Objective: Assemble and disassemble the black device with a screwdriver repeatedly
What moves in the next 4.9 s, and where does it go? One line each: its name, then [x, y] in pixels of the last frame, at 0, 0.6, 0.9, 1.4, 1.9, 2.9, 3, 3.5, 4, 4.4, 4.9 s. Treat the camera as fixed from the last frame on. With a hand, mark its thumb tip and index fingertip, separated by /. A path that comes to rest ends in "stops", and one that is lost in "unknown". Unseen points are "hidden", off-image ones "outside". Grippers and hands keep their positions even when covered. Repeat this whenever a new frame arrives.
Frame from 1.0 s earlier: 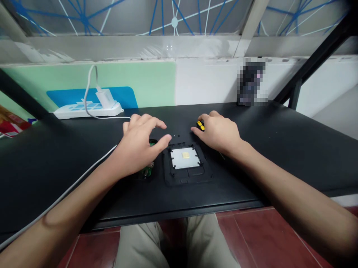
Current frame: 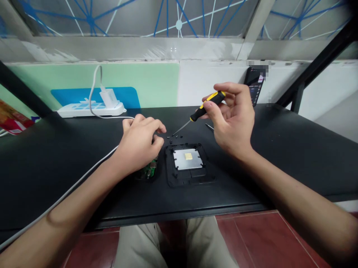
black and yellow screwdriver: [202, 110] [200, 113] [207, 108] [210, 108] [214, 113] [215, 113] [213, 113] [207, 114] [206, 114] [204, 114] [202, 114]
small black screw: [176, 137] [176, 137] [176, 137] [177, 137] [189, 146] [189, 144] [186, 145] [176, 145] [175, 145] [173, 146] [172, 147]
left hand: [156, 138]/[163, 135] [157, 138]/[164, 136] [157, 138]/[164, 137] [163, 143]/[169, 142] [173, 152]/[177, 148] [184, 158]/[177, 146] [182, 155]/[175, 147] [176, 148]/[174, 148] [172, 147]/[170, 149] [171, 148]/[167, 150] [170, 149]/[166, 151]
right hand: [206, 103]/[213, 84] [202, 106]/[207, 89] [216, 97]/[220, 84] [219, 95]/[222, 85] [223, 100]/[217, 91] [225, 96]/[224, 90] [224, 98]/[222, 90] [219, 99]/[216, 92] [217, 95]/[216, 93] [213, 95]/[214, 91] [211, 96]/[213, 89]

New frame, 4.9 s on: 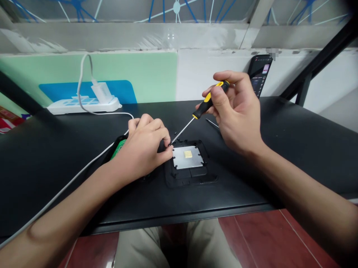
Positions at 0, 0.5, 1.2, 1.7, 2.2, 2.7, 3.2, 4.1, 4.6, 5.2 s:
black and yellow screwdriver: [203, 108] [201, 108] [222, 93] [219, 98] [217, 102] [216, 103] [215, 104] [213, 105] [215, 105] [216, 106]
small black screw: [171, 144] [168, 143] [185, 137] [197, 145] [197, 146] [197, 147] stops
left hand: [168, 146]/[164, 149] [166, 143]/[162, 146] [173, 141]/[167, 134] [189, 168]/[177, 136] [187, 191]/[182, 140] [182, 194]/[183, 144] [182, 194]/[183, 144] stops
right hand: [213, 86]/[215, 79] [212, 91]/[217, 75] [223, 85]/[244, 54] [213, 93]/[229, 64] [216, 95]/[226, 67] [228, 93]/[223, 62] [227, 91]/[222, 66] [226, 88]/[221, 60] [233, 87]/[221, 61] [234, 88]/[223, 60]

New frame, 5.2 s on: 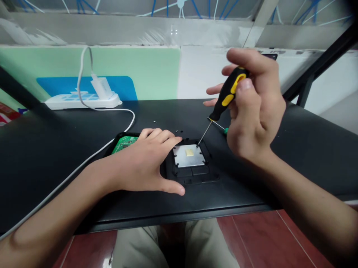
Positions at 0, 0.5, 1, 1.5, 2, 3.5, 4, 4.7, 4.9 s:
black and yellow screwdriver: [222, 103] [221, 108] [221, 104] [217, 106] [217, 104] [219, 104] [215, 105] [212, 105] [212, 104]
right hand: [242, 84]/[231, 54] [232, 89]/[231, 64] [211, 97]/[229, 63] [222, 89]/[228, 63] [226, 88]/[228, 59] [240, 88]/[231, 54] [216, 93]/[222, 62] [212, 92]/[219, 66] [208, 92]/[216, 70]

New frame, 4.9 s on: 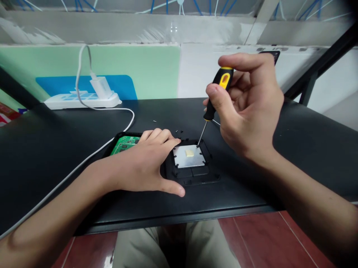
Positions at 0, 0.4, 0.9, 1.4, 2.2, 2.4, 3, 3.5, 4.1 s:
black and yellow screwdriver: [213, 103] [216, 102] [210, 101] [206, 103] [207, 102] [210, 100] [232, 113] [225, 116] [222, 117]
small black screw: [183, 138] [183, 138] [183, 138] [182, 137] [182, 136] [184, 135] [210, 154] [205, 162] [203, 160]
right hand: [210, 90]/[218, 66] [218, 93]/[224, 58] [211, 95]/[225, 67] [207, 98]/[222, 70] [207, 97]/[221, 71] [213, 91]/[228, 68] [235, 93]/[239, 86] [228, 96]/[230, 90] [222, 98]/[226, 91]

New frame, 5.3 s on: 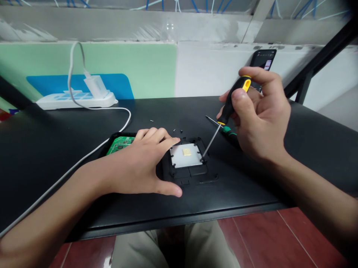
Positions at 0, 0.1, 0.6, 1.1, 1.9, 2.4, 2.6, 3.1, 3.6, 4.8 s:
black and yellow screwdriver: [227, 112] [227, 112] [235, 109] [235, 109] [221, 110] [232, 111] [225, 109] [225, 109] hidden [230, 113]
right hand: [232, 93]/[240, 75] [233, 93]/[241, 73] [244, 98]/[256, 59] unknown

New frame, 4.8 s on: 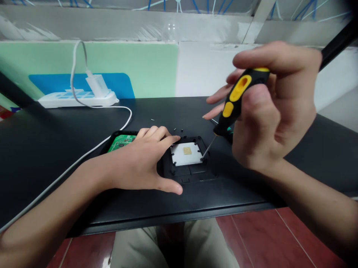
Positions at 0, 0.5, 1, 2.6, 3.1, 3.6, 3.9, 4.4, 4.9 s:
right hand: [242, 99]/[235, 52] [235, 103]/[240, 60] [219, 105]/[233, 53] [250, 95]/[244, 41] [266, 94]/[248, 58] [231, 102]/[241, 63] [256, 93]/[237, 53] [229, 98]/[232, 60] unknown

